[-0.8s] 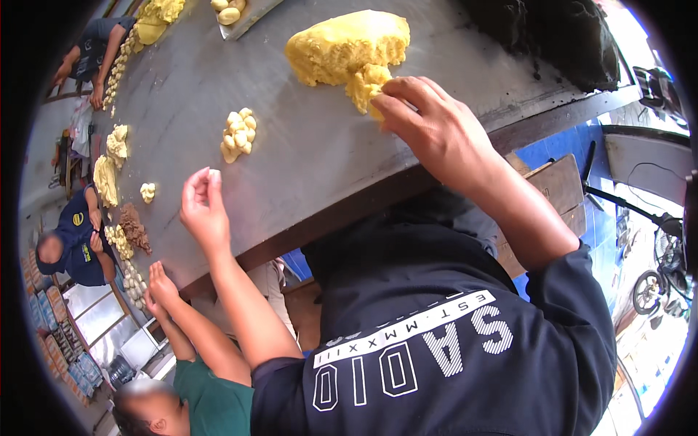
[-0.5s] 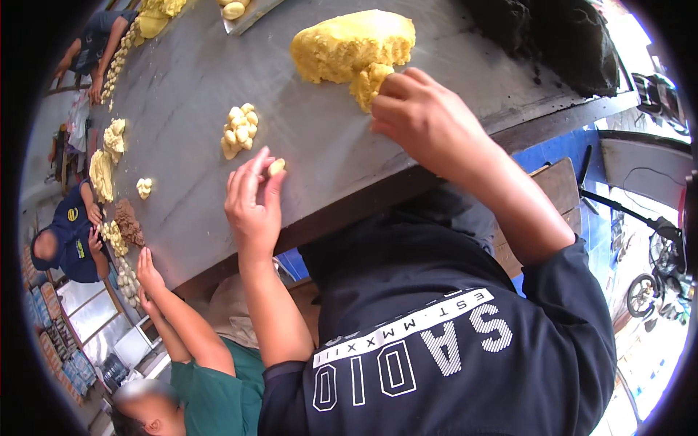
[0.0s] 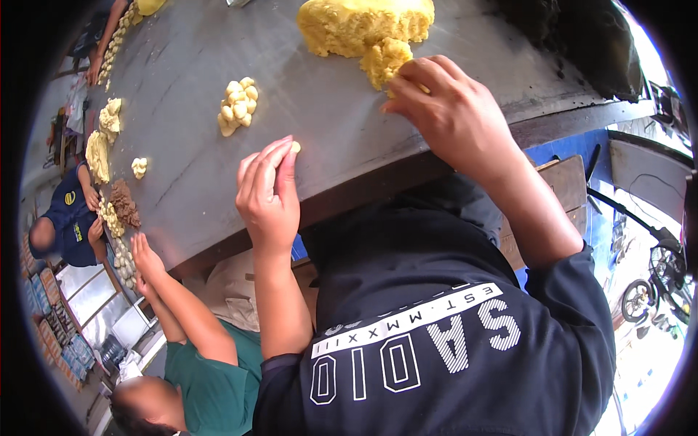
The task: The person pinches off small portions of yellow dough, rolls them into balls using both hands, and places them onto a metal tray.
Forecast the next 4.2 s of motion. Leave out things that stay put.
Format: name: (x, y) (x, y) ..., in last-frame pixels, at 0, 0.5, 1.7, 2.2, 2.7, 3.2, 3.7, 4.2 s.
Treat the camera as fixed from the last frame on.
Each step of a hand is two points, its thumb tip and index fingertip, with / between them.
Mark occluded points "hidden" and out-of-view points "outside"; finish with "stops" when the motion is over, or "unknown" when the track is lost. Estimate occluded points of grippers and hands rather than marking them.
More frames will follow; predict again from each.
small pale dough piece: (294, 147) (302, 144) (307, 148) (314, 150) (330, 176) (312, 151) (330, 174) (333, 186)
pinch of yellow filling: hidden (416, 91) (388, 116) (329, 150) hidden hidden hidden hidden
left hand: (301, 154)/(291, 142) (305, 122)/(300, 113) (290, 142)/(280, 122) (335, 146)/(323, 133) (384, 181)/(346, 148) (286, 131)/(326, 143) (382, 196)/(343, 175) (382, 195)/(360, 173)
right hand: (397, 109)/(396, 93) (419, 110)/(417, 89) (407, 139)/(391, 117) (355, 163)/(338, 147) (335, 164)/(310, 131) (392, 104)/(388, 94) (357, 180)/(341, 131) (353, 165)/(321, 118)

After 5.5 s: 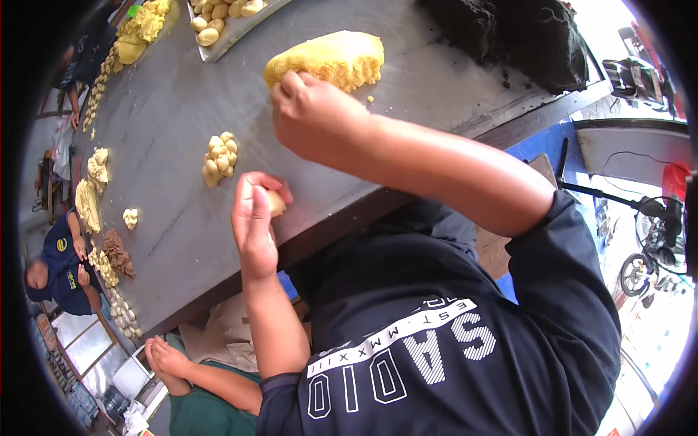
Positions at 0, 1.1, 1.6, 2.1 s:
small pale dough piece: (274, 203) (294, 205) stops
small crumbly yellow dough lump: hidden (331, 155) (336, 140) (332, 109)
left hand: (259, 185)/(279, 203) (304, 205)/(283, 171) (288, 203)/(287, 197) (292, 202)/(284, 204)
right hand: (305, 124)/(303, 114) (349, 162)/(330, 143) (355, 148)/(330, 141) (351, 149)/(339, 140)

